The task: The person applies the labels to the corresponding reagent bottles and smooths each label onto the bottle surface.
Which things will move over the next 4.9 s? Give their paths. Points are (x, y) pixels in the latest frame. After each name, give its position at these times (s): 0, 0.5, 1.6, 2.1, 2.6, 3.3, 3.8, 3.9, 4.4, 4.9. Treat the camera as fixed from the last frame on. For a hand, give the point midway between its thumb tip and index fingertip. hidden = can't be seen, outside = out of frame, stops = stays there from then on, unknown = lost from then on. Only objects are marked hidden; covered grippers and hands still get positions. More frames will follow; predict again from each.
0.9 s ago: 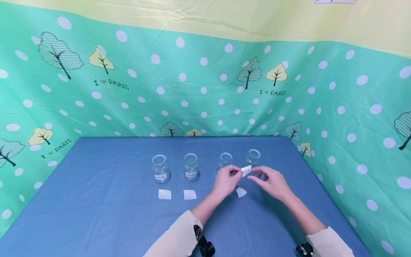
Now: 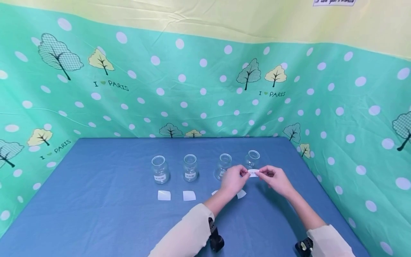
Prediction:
left hand: (247, 175) (247, 173) (246, 171) (245, 171) (244, 164) stops
right hand: (256, 175) (256, 173) (255, 171) (256, 169) stops

